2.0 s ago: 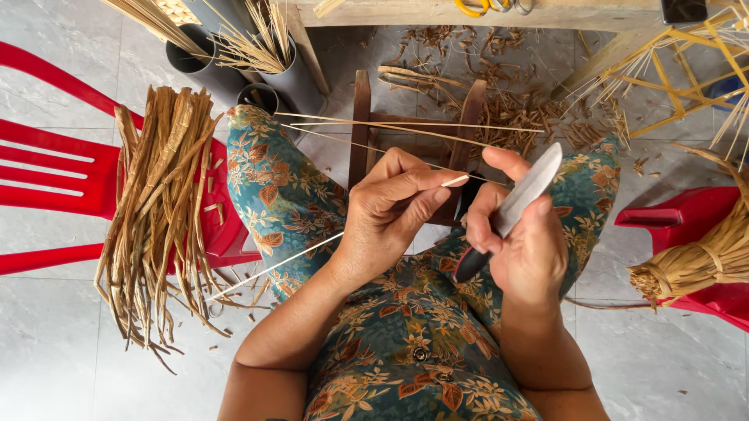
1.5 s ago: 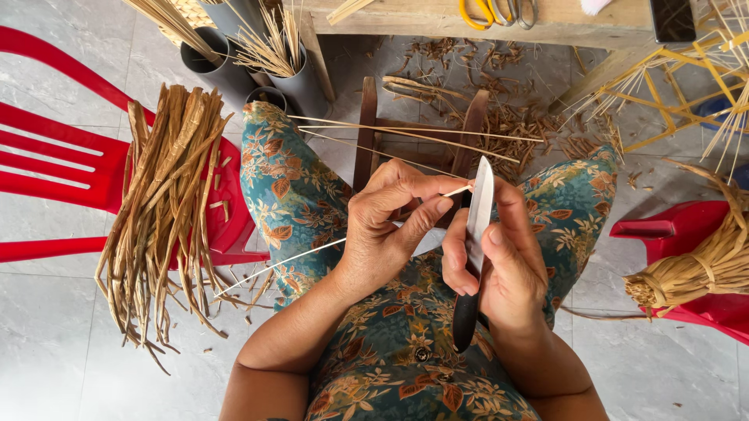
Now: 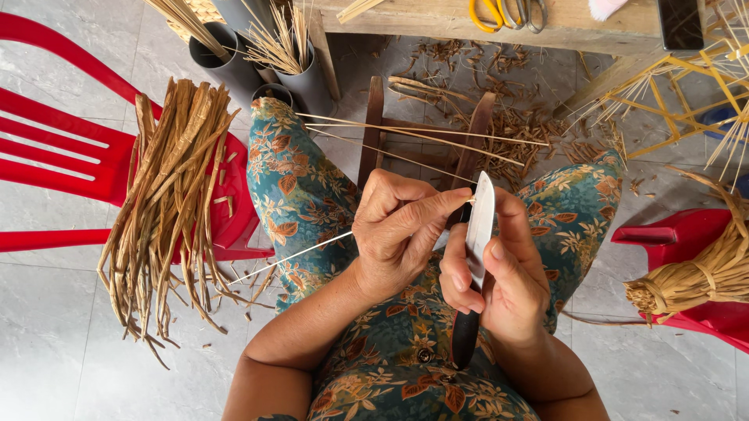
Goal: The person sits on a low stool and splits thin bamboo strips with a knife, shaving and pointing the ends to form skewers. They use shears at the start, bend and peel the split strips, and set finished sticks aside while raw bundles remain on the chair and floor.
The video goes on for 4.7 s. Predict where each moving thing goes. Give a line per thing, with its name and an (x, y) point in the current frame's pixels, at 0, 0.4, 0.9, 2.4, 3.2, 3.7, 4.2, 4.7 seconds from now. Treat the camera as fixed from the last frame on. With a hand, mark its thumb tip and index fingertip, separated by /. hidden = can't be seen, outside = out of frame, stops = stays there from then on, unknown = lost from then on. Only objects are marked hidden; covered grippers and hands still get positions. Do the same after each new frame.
black-handled knife: (473, 269) (469, 264) (468, 255) (457, 237) (434, 237) (457, 225) (431, 234) (462, 218)
thin bamboo strip: (349, 234) (349, 235) (375, 224) (473, 142) (444, 122) (475, 111) (441, 83) (407, 72)
left hand: (456, 213)/(458, 191) (454, 206)/(458, 189) (441, 198)/(444, 182) (449, 151)/(446, 146) (511, 52)/(500, 38) (462, 132)/(459, 128) (456, 67)/(450, 66) (360, 19)/(368, 36)
right hand: (501, 242)/(482, 191) (493, 234)/(473, 188) (484, 219)/(463, 183) (452, 177)/(430, 149) (423, 191)/(405, 175) (445, 171)/(430, 157) (411, 193)/(399, 184) (454, 175)/(445, 172)

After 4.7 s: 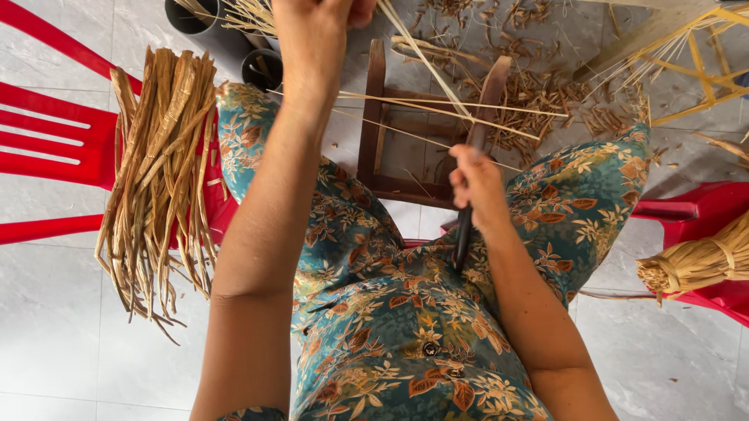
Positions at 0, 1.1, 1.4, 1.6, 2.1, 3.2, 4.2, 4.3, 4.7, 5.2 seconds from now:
black-handled knife: (468, 201) (474, 166) (465, 135) (466, 132) (513, 130) (487, 175) (550, 142) (583, 140) (637, 150) (531, 128)
thin bamboo strip: (410, 41) (365, 116) (346, 100) (344, 65) (481, 72) (356, 44) (343, 144) (375, 147) (325, 90) (407, 147)
left hand: outside (431, 169)/(433, 166) (442, 160)/(447, 158) (442, 155)/(448, 155) (432, 149)/(439, 154) outside (442, 145)/(449, 129) (439, 148)/(443, 139) (428, 127)/(451, 117) (484, 179)/(500, 168)
right hand: (461, 154)/(452, 151) (440, 147)/(447, 143) (450, 128)/(450, 123) (450, 121)/(450, 114) (485, 117)/(478, 111) (453, 156)/(450, 157) (501, 121)/(509, 126) (541, 112)/(542, 116) (676, 105)/(648, 113) (505, 113)/(510, 110)

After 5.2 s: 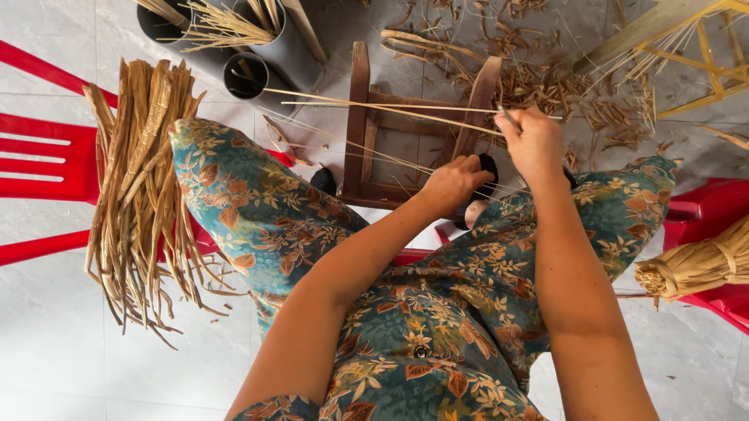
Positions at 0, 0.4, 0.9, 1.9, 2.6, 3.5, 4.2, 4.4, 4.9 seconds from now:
black-handled knife: (524, 133) (527, 159) (519, 134) (514, 236) (683, 341) (442, 352) (431, 365) stops
thin bamboo strip: (392, 159) (367, 154) (367, 154) hidden hidden hidden hidden hidden hidden
thin bamboo strip: (398, 111) (382, 101) (310, 114) hidden outside outside (258, 411) (258, 412) (267, 407)
left hand: (476, 185)/(492, 174) (427, 172)/(434, 149) (426, 116)/(427, 101) (137, 63)/outside (368, 237)/(381, 225) (395, 279)/(398, 255) (410, 290)/(408, 268) (408, 289)/(408, 271) (407, 295)/(412, 281)
right hand: (497, 118)/(502, 114) (475, 137)/(483, 131) (493, 126)/(502, 117) (488, 234)/(490, 227) (684, 296)/(663, 220) (459, 319)/(437, 230) (456, 329)/(437, 256) (454, 328)/(436, 257) (455, 327)/(439, 264)

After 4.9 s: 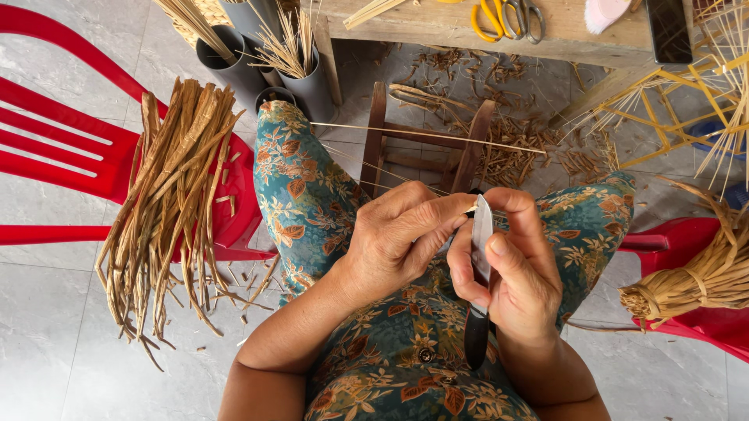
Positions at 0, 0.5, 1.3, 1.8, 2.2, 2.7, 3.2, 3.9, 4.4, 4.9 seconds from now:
black-handled knife: (479, 278) (481, 276) (470, 272) (470, 266) (457, 266) (465, 267) (443, 254) (451, 246) (430, 263) (422, 256)
thin bamboo strip: (380, 248) (380, 248) (404, 227) (427, 205) (440, 193) (410, 201) (464, 144) (463, 133) (466, 136) (441, 124)
left hand: (456, 226)/(469, 196) (449, 226)/(468, 197) (443, 221)/(452, 202) (424, 218)/(435, 202) (419, 202)/(422, 179) (481, 166)/(467, 161) (489, 132)/(475, 107) (489, 108)/(485, 110) (519, 68)/(502, 65) (445, 140)/(433, 150)
right hand: (502, 238)/(483, 198) (500, 227)/(480, 196) (474, 214)/(454, 192) (474, 205)/(452, 191) (456, 205)/(439, 188) (452, 196)/(436, 185) (427, 195)/(416, 193) (439, 181)/(427, 178) (405, 208)/(396, 206) (392, 202)/(382, 199)

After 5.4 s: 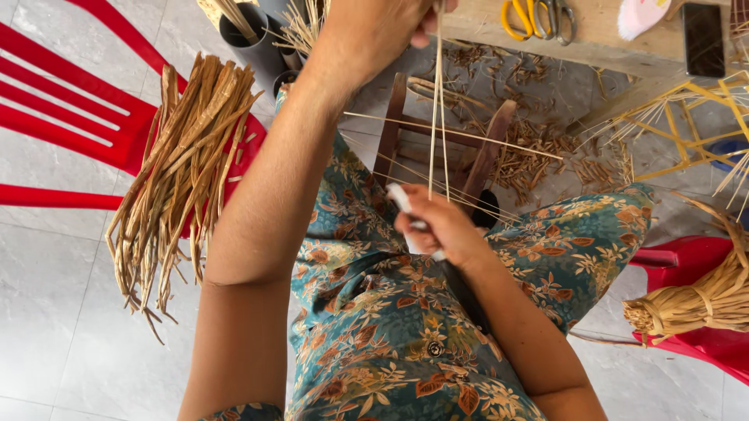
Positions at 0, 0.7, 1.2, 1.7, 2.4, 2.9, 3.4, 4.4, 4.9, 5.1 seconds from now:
black-handled knife: (437, 251) (498, 209) (485, 208) (490, 201) (551, 195) (516, 179) (488, 194) (563, 181) (496, 163) (497, 158)
thin bamboo strip: (439, 82) (458, 107) (468, 93) (484, 96) (599, 119) (503, 77) (424, 53) (410, 99) stops
left hand: outside/(448, 9) (473, 128)/(478, 117) (451, 127)/(457, 120) (419, 121)/(421, 113) (444, 146)/(447, 144) (465, 156)/(469, 161) (431, 56)/(435, 37) (354, 77)/(356, 66) (381, 84)/(380, 69) (359, 78)/(359, 66)
right hand: (411, 200)/(397, 198) (477, 170)/(472, 171) (474, 166)/(469, 171) (481, 168)/(475, 165) (562, 163)/(565, 155) (500, 167)/(496, 163) (471, 180)/(467, 175) (570, 141)/(567, 134) (476, 150)/(480, 144) (476, 149)/(480, 146)

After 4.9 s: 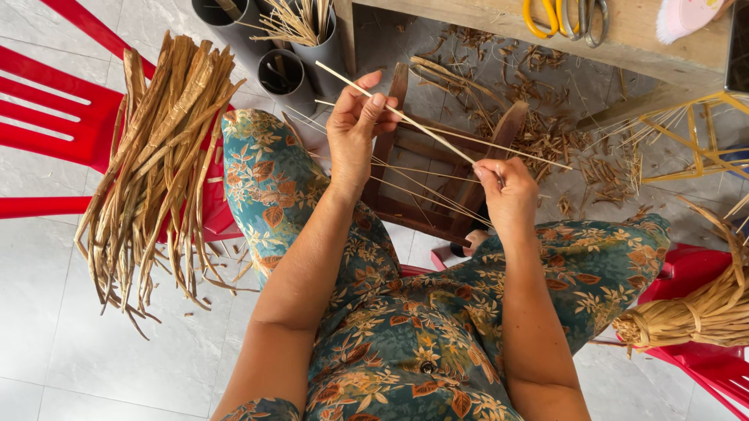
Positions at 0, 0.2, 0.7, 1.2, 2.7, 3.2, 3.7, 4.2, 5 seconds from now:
black-handled knife: (501, 185) (502, 180) (517, 196) (509, 183) (550, 292) (554, 281) (453, 291) (460, 296) (458, 301)
thin bamboo strip: (404, 117) (405, 120) (412, 150) (409, 174) hidden hidden hidden hidden hidden
thin bamboo strip: (449, 133) (449, 133) (449, 133) (447, 132) (450, 169) (503, 306) (394, 285) (452, 294) outside
left hand: (375, 95)/(376, 74) (350, 88)/(350, 70) (299, 88)/(255, 70) (384, 111)/(383, 95) (292, 116)/(303, 77) (233, 167)/(245, 149) (168, 192)/(181, 182) (164, 201)/(115, 184) (485, 318)/(511, 302)
right hand: (480, 169)/(484, 162) (479, 167)/(484, 165) (475, 177)/(481, 171) (468, 143)/(475, 129) (557, 237)/(524, 219) (609, 247)/(599, 226) (430, 294)/(411, 272) (432, 263)/(414, 256) (447, 257)/(434, 268)

